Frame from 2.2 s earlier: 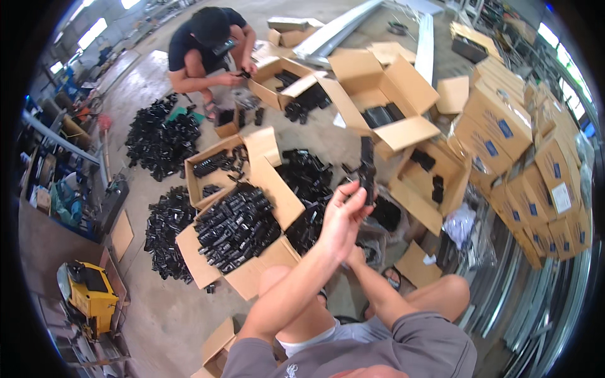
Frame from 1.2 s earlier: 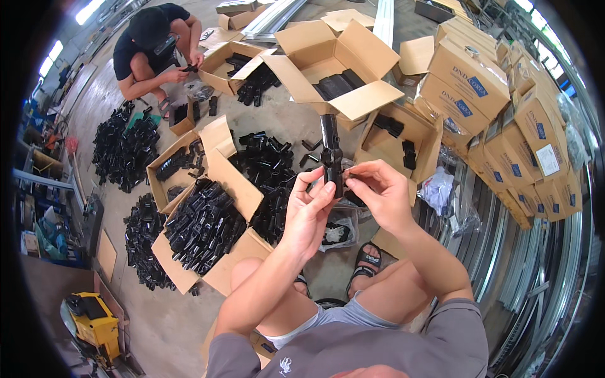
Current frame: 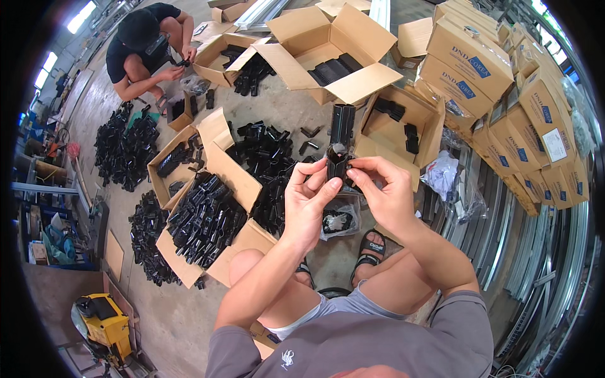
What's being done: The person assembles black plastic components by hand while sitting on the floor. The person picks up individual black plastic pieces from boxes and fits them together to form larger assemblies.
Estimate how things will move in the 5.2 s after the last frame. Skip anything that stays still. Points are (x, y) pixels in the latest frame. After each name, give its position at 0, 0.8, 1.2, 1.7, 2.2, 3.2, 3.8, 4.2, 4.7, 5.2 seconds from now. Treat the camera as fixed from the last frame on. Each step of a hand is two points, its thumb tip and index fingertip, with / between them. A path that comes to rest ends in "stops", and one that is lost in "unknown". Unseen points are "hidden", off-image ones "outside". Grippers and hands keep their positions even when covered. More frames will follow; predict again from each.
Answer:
black T-shaped pipe joint assembly: (339, 147) (344, 152) (341, 152) (344, 154) (327, 146) (184, 225) hidden hidden hidden hidden
left hand: (339, 182)/(325, 165) (340, 185)/(328, 167) (337, 185)/(326, 167) (339, 187)/(327, 169) (314, 180)/(319, 161) (188, 239)/(180, 228) (205, 224)/(208, 230) (350, 242)/(360, 213) (352, 256)/(358, 226) (349, 251)/(356, 221)
right hand: (352, 171)/(353, 165) (353, 175)/(356, 179) (351, 175)/(356, 171) (362, 163)/(359, 187) (373, 149)/(371, 172) (356, 168)/(358, 179) (380, 141)/(378, 147) (409, 135)/(410, 143) (329, 144)/(333, 142) (314, 150)/(316, 141)

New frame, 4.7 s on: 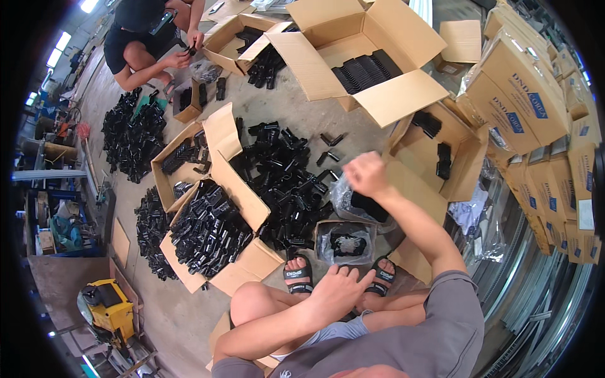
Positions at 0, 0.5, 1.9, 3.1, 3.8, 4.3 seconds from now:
black elbow joint piece: (332, 140) (333, 146) (334, 251) (334, 260) hidden hidden
black elbow joint piece: (327, 157) hidden (373, 273) (378, 264) (337, 246) (333, 241)
left hand: (359, 299)/(372, 270) (357, 295)/(370, 266) (354, 263)/(365, 251) (360, 278)/(363, 260) (333, 255)/(323, 235) (331, 247)/(322, 225)
right hand: (352, 163)/(357, 161) (335, 157)/(337, 147) (377, 272)/(381, 250) (384, 256)/(380, 239) (370, 187)/(374, 179) (376, 185)/(375, 181)

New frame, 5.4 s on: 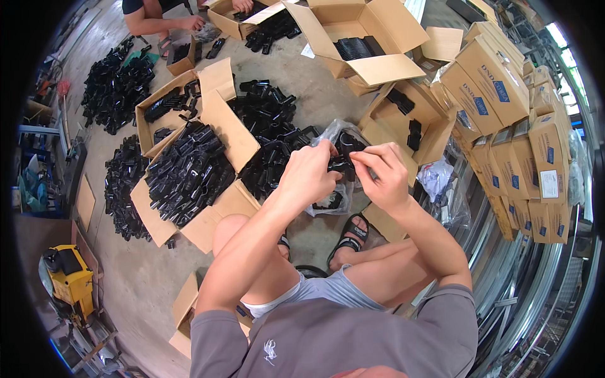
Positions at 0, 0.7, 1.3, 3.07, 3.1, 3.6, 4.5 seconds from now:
black elbow joint piece: (333, 163) hidden hidden (342, 133) (342, 133) (345, 135) (326, 139)
black elbow joint piece: (346, 166) hidden hidden (374, 154) (374, 154) (372, 157) (340, 118)
small black bolt: (372, 174) (339, 169) (342, 167) hidden hidden hidden hidden
left hand: (336, 176)/(330, 155) (335, 178)/(331, 160) (336, 180)/(332, 160) (349, 164)/(338, 148) (349, 164)/(338, 148) (352, 165)/(343, 149) (315, 134)/(327, 133)
right hand: (356, 164)/(356, 156) (349, 168)/(351, 159) (352, 168)/(352, 162) (374, 164)/(372, 141) (374, 165)/(371, 141) (372, 163)/(370, 142) (332, 199)/(333, 194)

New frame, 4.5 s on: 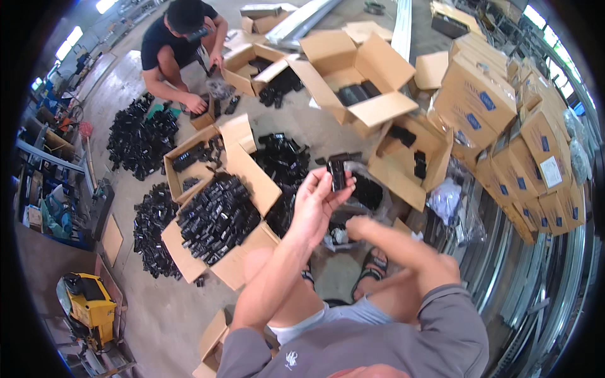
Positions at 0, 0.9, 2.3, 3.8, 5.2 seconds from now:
black elbow joint piece: (337, 176) (315, 161) (329, 176) (329, 175) (350, 185)
black elbow joint piece: (346, 158) (345, 156) (365, 176) (365, 176) (370, 181)
left hand: (327, 173)/(337, 172) (328, 173)/(327, 169) (349, 196)/(339, 188) (348, 196)/(336, 187) (350, 196)/(348, 191)
right hand: (352, 235)/(353, 230) (354, 183)/(351, 179) (359, 194)/(360, 190) (361, 192)/(362, 184) (362, 196)/(373, 193)

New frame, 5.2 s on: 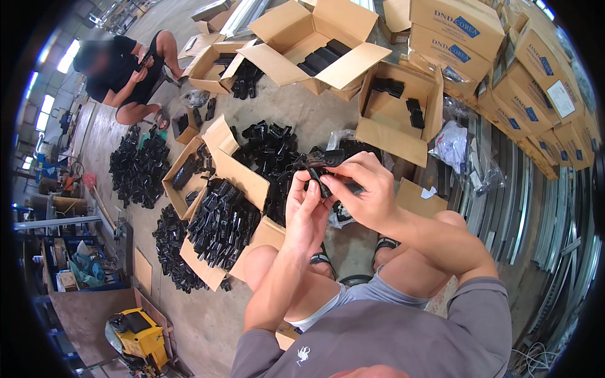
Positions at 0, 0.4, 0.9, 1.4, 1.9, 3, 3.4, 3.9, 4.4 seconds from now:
black elbow joint piece: (310, 170) (302, 164) (299, 182) (302, 186) (345, 202) hidden hidden hidden (334, 198)
black elbow joint piece: (332, 159) (331, 155) (342, 168) (340, 177) (368, 219) (365, 215) (348, 197) (357, 201) hidden
long black joint half-shell: hidden hidden hidden hidden (413, 105) (399, 108) (417, 94) (355, 153) (348, 184)
left hand: (314, 182)/(313, 175) (313, 182)/(309, 172) (331, 198)/(323, 177) (332, 204)/(330, 188) (361, 226)/(351, 220) (361, 227)/(354, 214) (340, 215)/(334, 197) (347, 217)/(340, 198) (348, 212)/(343, 195)
right hand: (325, 180)/(336, 173) (331, 174)/(345, 155) (338, 175)/(336, 157) (340, 179)/(338, 161) (408, 117)/(410, 117) (412, 104)/(412, 100) (412, 127)/(407, 100) (373, 171)/(364, 161) (361, 195)/(356, 176)

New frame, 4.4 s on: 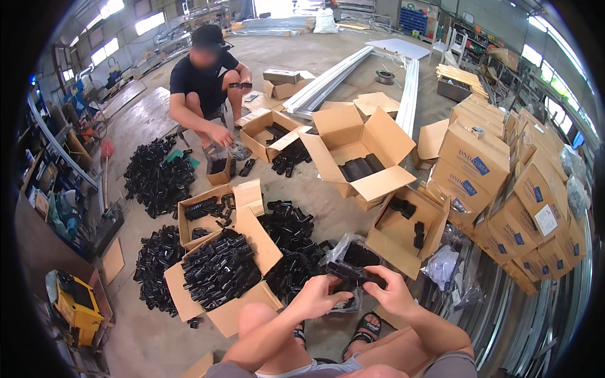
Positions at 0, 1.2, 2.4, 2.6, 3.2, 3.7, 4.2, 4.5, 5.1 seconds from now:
black elbow joint piece: (340, 283) (324, 270) (318, 273) (315, 272) (275, 252) (301, 249) (302, 241) (294, 248) (312, 268)
black elbow joint piece: hidden (358, 282) (352, 286) (349, 287) (315, 258) (330, 254) (329, 248) (328, 255) (347, 276)
long black joint half-shell: (356, 274) (346, 272) (338, 275) (336, 274) (295, 248) (314, 246) (315, 241) (310, 245) (331, 266)
small black bolt: hidden hidden hidden hidden hidden hidden hidden (364, 236) (354, 265)
left hand: (348, 296)/(347, 283) (341, 270)/(345, 265) (353, 290)/(350, 266) (350, 287)/(347, 266) (314, 257)/(304, 237) (332, 257)/(325, 239) (331, 253)/(327, 237) (330, 258)/(323, 241) (348, 282)/(342, 261)
right hand: (364, 284)/(364, 270) (361, 290)/(363, 269) (358, 297)/(363, 278) (359, 294)/(362, 274) (354, 265)/(357, 267) (359, 259)/(361, 255) (342, 247)/(340, 239) (369, 237)/(364, 233) (361, 268)/(362, 261)

